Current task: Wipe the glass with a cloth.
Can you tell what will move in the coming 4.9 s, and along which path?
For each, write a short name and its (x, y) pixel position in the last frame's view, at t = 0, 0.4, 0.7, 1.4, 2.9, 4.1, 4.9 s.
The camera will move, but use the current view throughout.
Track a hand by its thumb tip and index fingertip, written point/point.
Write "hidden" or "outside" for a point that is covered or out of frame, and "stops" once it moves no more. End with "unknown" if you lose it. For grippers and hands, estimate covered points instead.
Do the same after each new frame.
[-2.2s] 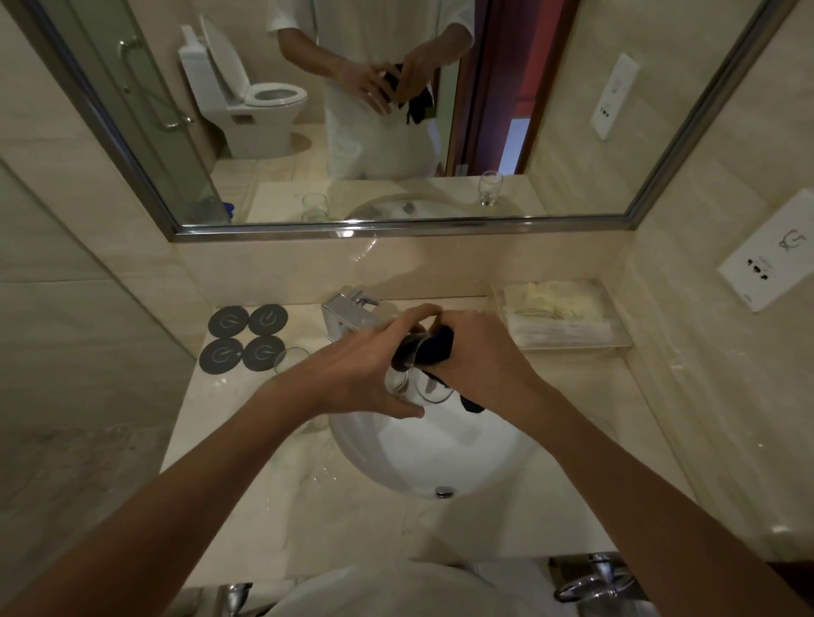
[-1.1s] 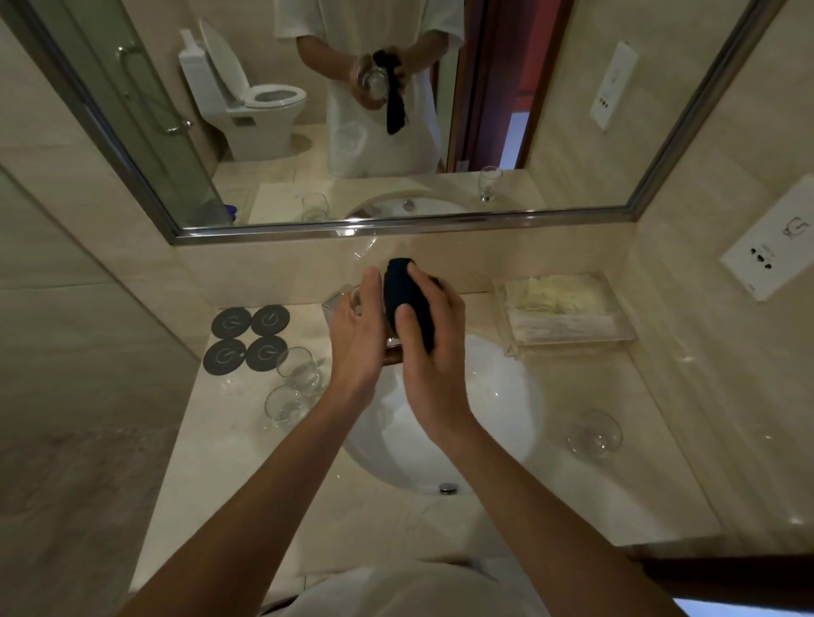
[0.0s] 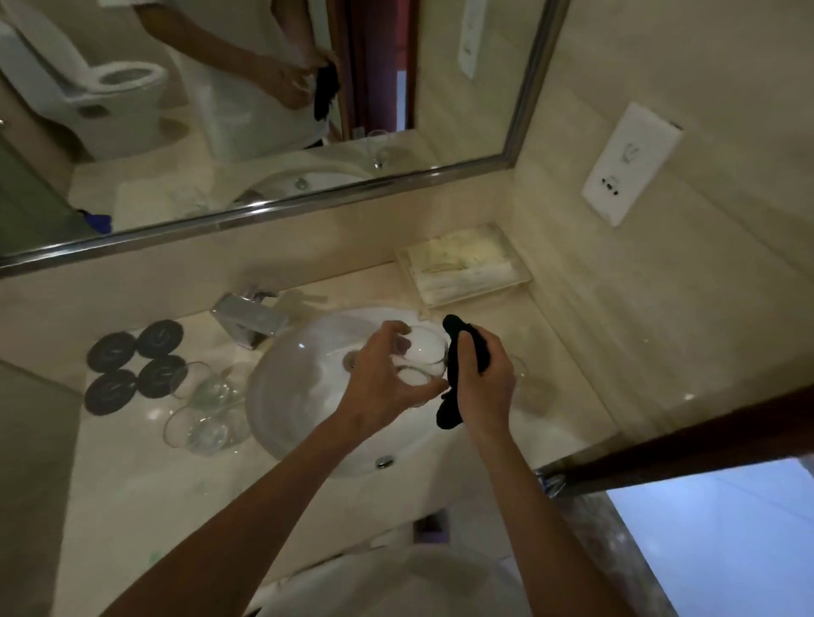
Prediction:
dark navy cloth: (459, 364) (583, 395) (632, 418) (617, 410) (284, 372) (369, 341) (367, 341)
clear glass tumbler: (418, 355) (491, 417) (524, 432) (524, 424) stops
clear glass tumbler: (197, 430) (197, 430) (197, 430) (197, 430) (204, 427) (300, 348) (305, 360)
left hand: (448, 388)/(412, 334) (508, 446)/(501, 386) (531, 462)/(536, 403) (523, 451)/(536, 400) (228, 431)/(178, 408) (316, 332)/(296, 333) (332, 347)/(307, 331)
right hand: (465, 335)/(464, 326) (603, 369)/(597, 363) (655, 392)/(650, 385) (645, 379)/(630, 374) (269, 337)/(291, 341) (374, 298)/(381, 304) (373, 300)/(374, 330)

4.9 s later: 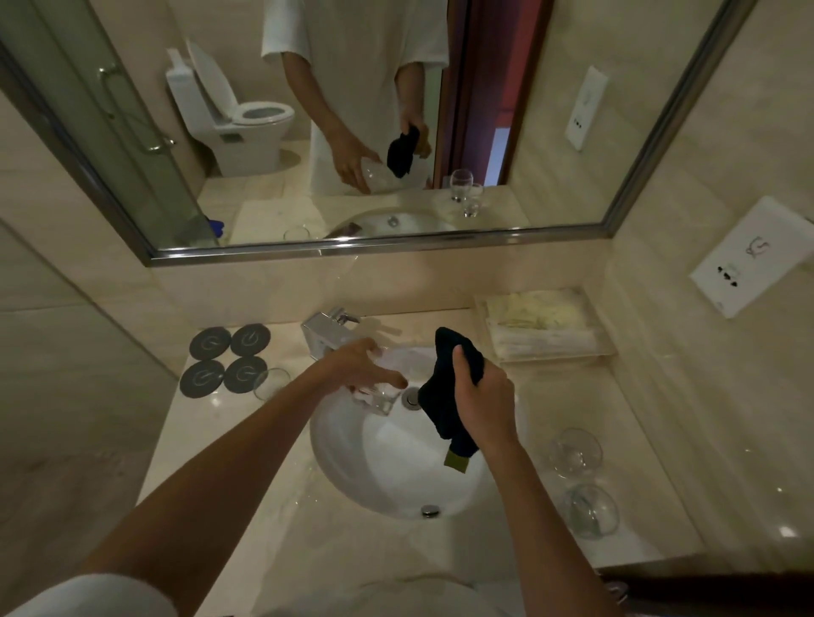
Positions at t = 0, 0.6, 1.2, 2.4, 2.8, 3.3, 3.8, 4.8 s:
dark navy cloth: (445, 385) (418, 367) (409, 362) (401, 360) (407, 346) (371, 351) (385, 361) (390, 351)
clear glass tumbler: (375, 389) (384, 362) (354, 371) (354, 345) (361, 338) (329, 358) (348, 357) (348, 359)
left hand: (407, 383)/(384, 362) (412, 326)/(395, 336) (379, 320)/(370, 342) (389, 317)/(374, 314) (380, 317)/(380, 315) (343, 308)/(369, 321) (353, 323)/(378, 341) (355, 313)/(373, 333)
right hand: (459, 347)/(453, 376) (442, 332)/(412, 327) (429, 332)/(408, 357) (412, 317)/(396, 315) (393, 325)/(406, 309) (340, 379)/(357, 333) (370, 359)/(395, 321) (366, 342)/(379, 324)

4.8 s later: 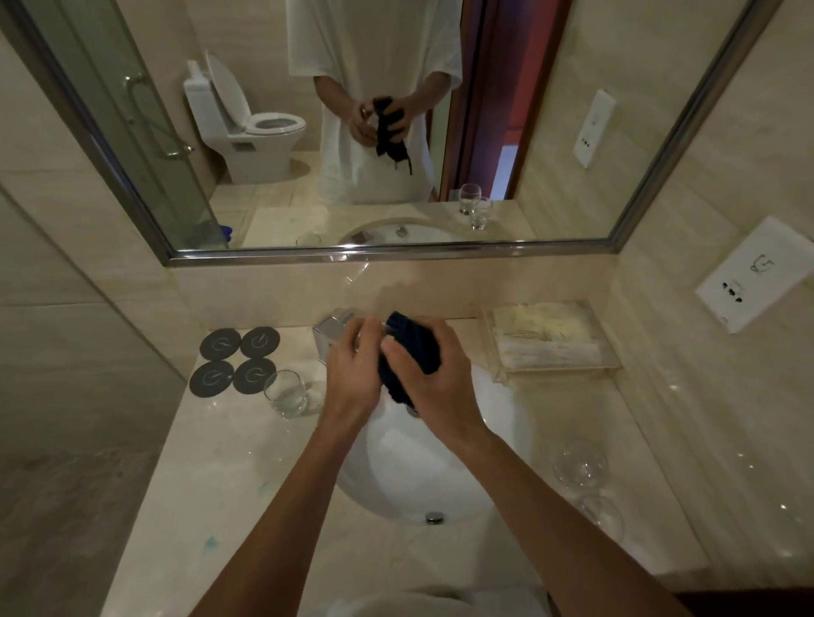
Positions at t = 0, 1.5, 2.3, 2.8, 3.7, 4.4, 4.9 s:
dark navy cloth: (408, 352) (427, 374) (423, 340) (437, 360) (438, 368) (456, 380) (442, 348)
clear glass tumbler: (380, 352) (389, 327) (401, 351) (417, 344) (415, 362) (432, 392) (404, 340)
left hand: (375, 314)/(390, 335) (421, 355)/(396, 325) (400, 310)/(420, 344) (406, 319)/(415, 340) (402, 333)/(395, 363) (390, 349)/(407, 364) (355, 332)/(378, 342)
right hand: (386, 343)/(397, 326) (446, 335)/(437, 330) (422, 316)/(419, 297) (425, 291)/(423, 307) (427, 318)/(431, 327) (411, 339)/(413, 367) (461, 318)/(419, 315)

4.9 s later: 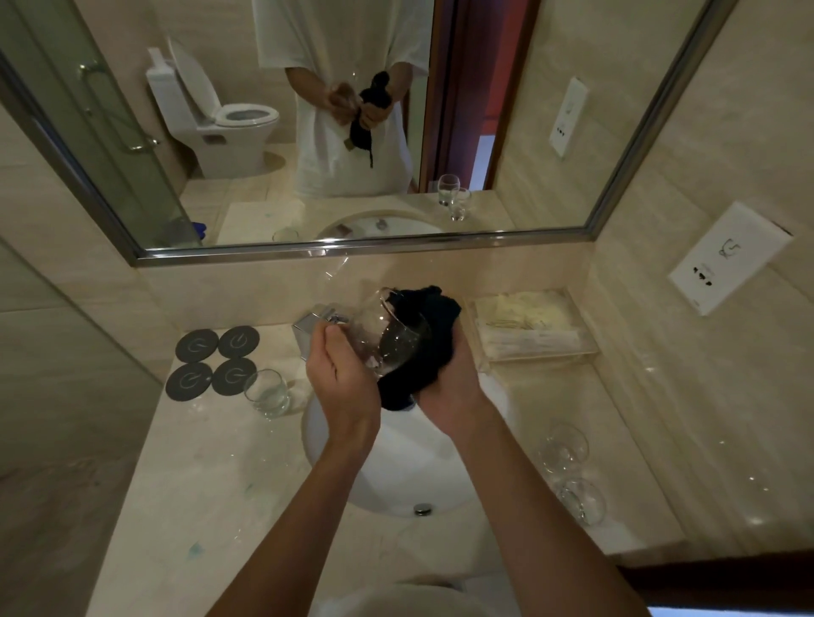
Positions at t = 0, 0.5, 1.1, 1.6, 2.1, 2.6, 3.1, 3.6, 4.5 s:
dark navy cloth: (424, 341) (420, 339) (429, 332) (407, 342) (404, 340) (409, 351) (406, 347) (386, 348) (397, 357)
clear glass tumbler: (384, 335) (385, 330) (396, 355) (373, 355) (378, 368) (367, 354) (369, 346) (372, 361) (373, 360)
left hand: (334, 328)/(357, 338) (355, 342)/(370, 351) (377, 360)/(396, 362) (373, 357)/(389, 357) (360, 346)/(383, 363) (336, 341)/(361, 355) (336, 311)/(355, 328) (354, 315)/(354, 345) (358, 323)/(368, 336)
right hand: (442, 311)/(399, 309) (434, 320)/(434, 299) (418, 300)/(384, 306) (408, 336)/(380, 309) (394, 358)/(387, 314) (393, 326)/(386, 318) (377, 338)/(408, 303) (364, 362)/(374, 326) (370, 383)/(375, 341)

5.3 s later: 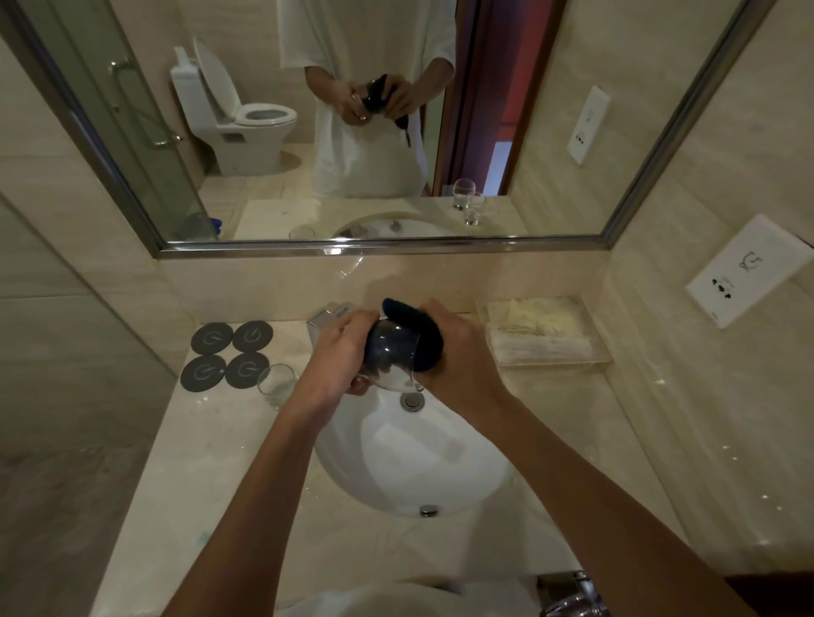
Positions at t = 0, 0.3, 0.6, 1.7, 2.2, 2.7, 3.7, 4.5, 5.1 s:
dark navy cloth: (410, 337) (408, 337) (407, 340) (402, 355) (410, 383) (405, 357) (424, 385) (422, 374) (400, 344)
clear glass tumbler: (388, 355) (385, 353) (388, 361) (393, 381) (394, 363) (390, 361) (392, 367) (381, 354) (379, 357)
left hand: (371, 307)/(385, 331) (368, 309)/(385, 333) (372, 321)/(394, 346) (374, 313)/(413, 366) (355, 325)/(375, 339) (353, 325)/(378, 336) (346, 326)/(370, 328) (327, 328)/(352, 308) (333, 327)/(365, 336)
right hand: (396, 348)/(408, 315) (381, 357)/(394, 303) (385, 350)/(398, 318) (397, 356)/(386, 340) (387, 347)/(376, 357) (370, 363)/(380, 341) (394, 361)/(387, 371) (395, 347)/(380, 369) (399, 356)/(393, 304)

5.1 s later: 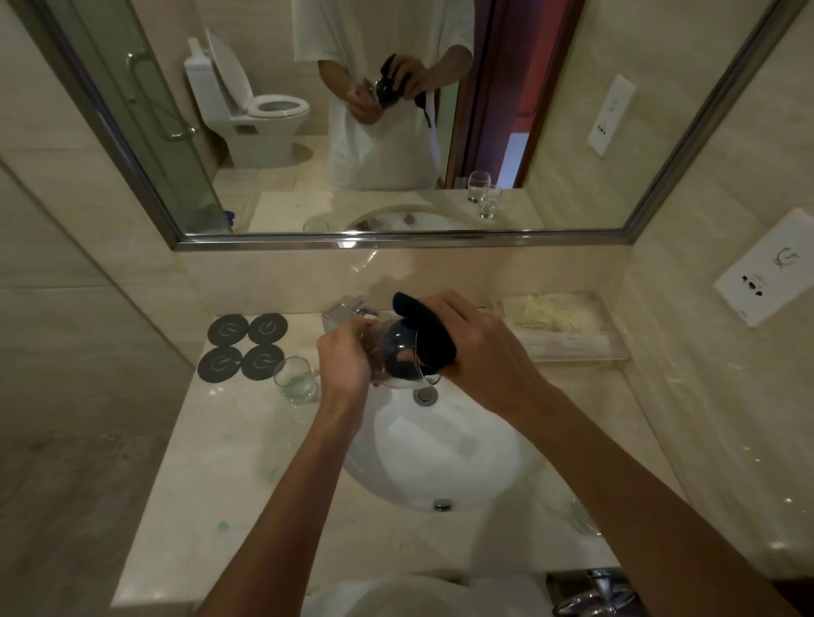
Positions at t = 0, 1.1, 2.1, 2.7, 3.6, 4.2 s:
dark navy cloth: (421, 340) (441, 348) (481, 327) (460, 329) (460, 318) (464, 317)
clear glass tumbler: (398, 352) (406, 359) (406, 361) (416, 331) (410, 319) (415, 331)
left hand: (352, 322)/(385, 331) (381, 324)/(406, 344) (439, 373)/(407, 328) (458, 333)/(410, 299) (441, 294)/(418, 299) (438, 310)/(416, 296)
right hand: (419, 352)/(415, 300) (421, 350)/(430, 343) (491, 299)/(484, 296) (458, 320)/(434, 315) (447, 318)/(465, 281) (450, 312)/(455, 291)

